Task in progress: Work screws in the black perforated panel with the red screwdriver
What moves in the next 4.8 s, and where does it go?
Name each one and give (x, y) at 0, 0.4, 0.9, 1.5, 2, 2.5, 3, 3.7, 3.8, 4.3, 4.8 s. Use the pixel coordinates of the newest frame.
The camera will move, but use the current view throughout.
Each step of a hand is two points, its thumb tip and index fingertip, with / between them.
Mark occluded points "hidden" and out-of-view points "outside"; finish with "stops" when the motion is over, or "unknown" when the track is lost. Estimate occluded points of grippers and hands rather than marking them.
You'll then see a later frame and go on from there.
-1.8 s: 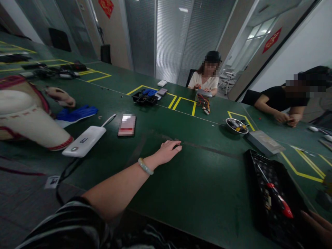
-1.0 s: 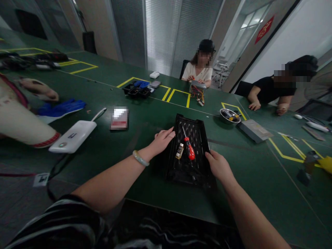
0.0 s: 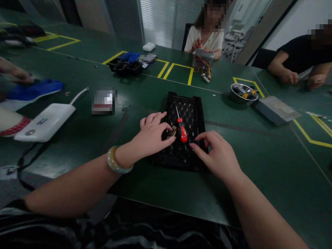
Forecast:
small circuit board: (172, 133) (173, 133) (172, 127) (188, 139) (196, 149) (176, 163) (172, 163) (171, 165) (171, 164) (175, 165) (175, 165)
left hand: (174, 137)/(170, 131) (172, 142)/(169, 134) (168, 129)/(169, 128) (179, 135)/(185, 133) (183, 143)/(191, 135) (172, 119)/(179, 118) (175, 121)/(174, 121) (162, 105)/(174, 114) (159, 104)/(173, 114) (148, 99)/(161, 104) (143, 99)/(155, 101)
right hand: (192, 146)/(196, 142) (185, 161)/(188, 161) (188, 162)/(185, 161) (192, 146)/(193, 143) (192, 157)/(193, 143) (177, 168)/(172, 154) (180, 161)/(173, 156) (178, 163)/(172, 163) (178, 164)/(171, 163) (193, 149)/(188, 145) (195, 152)/(191, 147)

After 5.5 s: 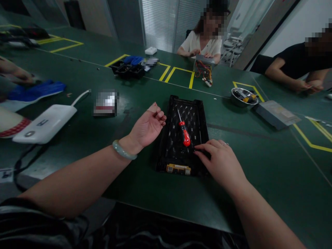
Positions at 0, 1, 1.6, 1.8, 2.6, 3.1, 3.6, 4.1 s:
red and black screwdriver: (185, 133) (185, 133) (185, 133) (185, 133) (185, 133) (185, 133) (183, 135) (205, 114)
left hand: (157, 102)/(156, 112) (174, 118)/(179, 122) (176, 125)/(183, 124) (176, 125)/(182, 124) (175, 125)/(181, 122) (175, 125)/(182, 122) (173, 120)/(180, 120) (169, 116)/(175, 115)
right hand: (197, 152)/(196, 149) (197, 147)/(195, 146) (169, 162)/(166, 164) (168, 162)/(168, 163) (168, 160)/(170, 163) (170, 161)/(171, 163) (181, 136)/(189, 132) (203, 114)/(206, 107)

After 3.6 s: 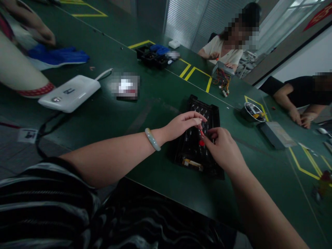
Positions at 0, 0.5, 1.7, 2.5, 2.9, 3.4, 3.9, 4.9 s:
red and black screwdriver: (201, 136) (232, 121) (254, 169) (248, 163) (247, 160) (247, 160) (247, 160) (246, 155)
left hand: (201, 120)/(207, 122) (199, 115)/(203, 116) (204, 135)/(205, 141) (204, 150)/(206, 155) (204, 151)/(204, 155) (205, 152)/(198, 157) (205, 152)/(202, 157) (204, 152)/(199, 158)
right hand: (201, 136)/(206, 134) (231, 121)/(234, 116) (224, 162)/(221, 160) (216, 170)/(218, 155) (235, 165)/(225, 150) (213, 171)/(229, 145) (210, 168)/(224, 151) (215, 164)/(245, 133)

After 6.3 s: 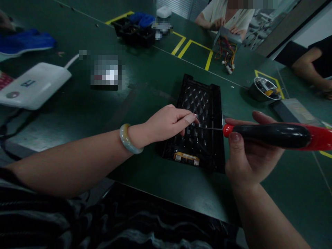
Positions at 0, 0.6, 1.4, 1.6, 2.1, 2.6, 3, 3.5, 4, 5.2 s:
red and black screwdriver: (267, 134) (286, 139) (247, 124) (247, 125) (244, 125) (243, 125) (242, 125) (242, 125) (246, 126) (278, 149)
left hand: (196, 116)/(198, 124) (196, 116)/(199, 123) (196, 117)/(199, 124) (196, 118)/(199, 125) (196, 118)/(199, 124) (196, 118)/(199, 125) (196, 118)/(199, 124) (196, 118)/(199, 124) (196, 118)/(200, 125) (195, 153)/(192, 156)
right hand: (228, 134)/(257, 114) (272, 136)/(309, 122) (243, 126)/(241, 120) (244, 125)/(243, 121) (241, 126)/(239, 122) (243, 126)/(241, 123) (241, 127)/(238, 123) (243, 123)/(242, 124) (244, 129)/(243, 123) (247, 151)/(259, 139)

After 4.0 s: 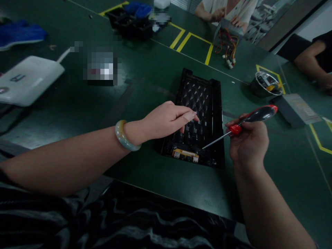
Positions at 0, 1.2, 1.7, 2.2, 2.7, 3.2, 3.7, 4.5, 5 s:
red and black screwdriver: (247, 122) (281, 145) (280, 144) (279, 143) (282, 144) (282, 142) (288, 141) (284, 143) (310, 133)
left hand: (195, 114)/(199, 121) (194, 150)/(191, 152) (195, 151)/(194, 153) (194, 151)/(194, 153) (195, 150)/(193, 153) (195, 150)/(194, 153) (195, 153)/(196, 154) (190, 159)/(197, 156) (196, 153)/(200, 156)
right hand: (245, 125)/(244, 119) (248, 147)/(261, 135) unknown

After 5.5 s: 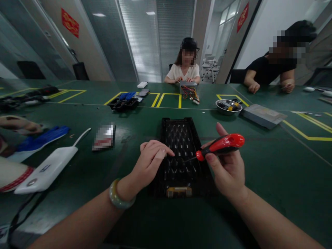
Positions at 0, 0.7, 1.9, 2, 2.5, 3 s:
red and black screwdriver: (217, 147) (216, 142) (229, 149) stops
left hand: (163, 149)/(173, 156) (172, 158)/(175, 153) (192, 180)/(193, 183) (192, 183)/(193, 186) (193, 183)/(193, 187) (194, 182)/(191, 183)
right hand: (204, 154)/(220, 127) (207, 144)/(215, 130) (215, 154)/(223, 138) stops

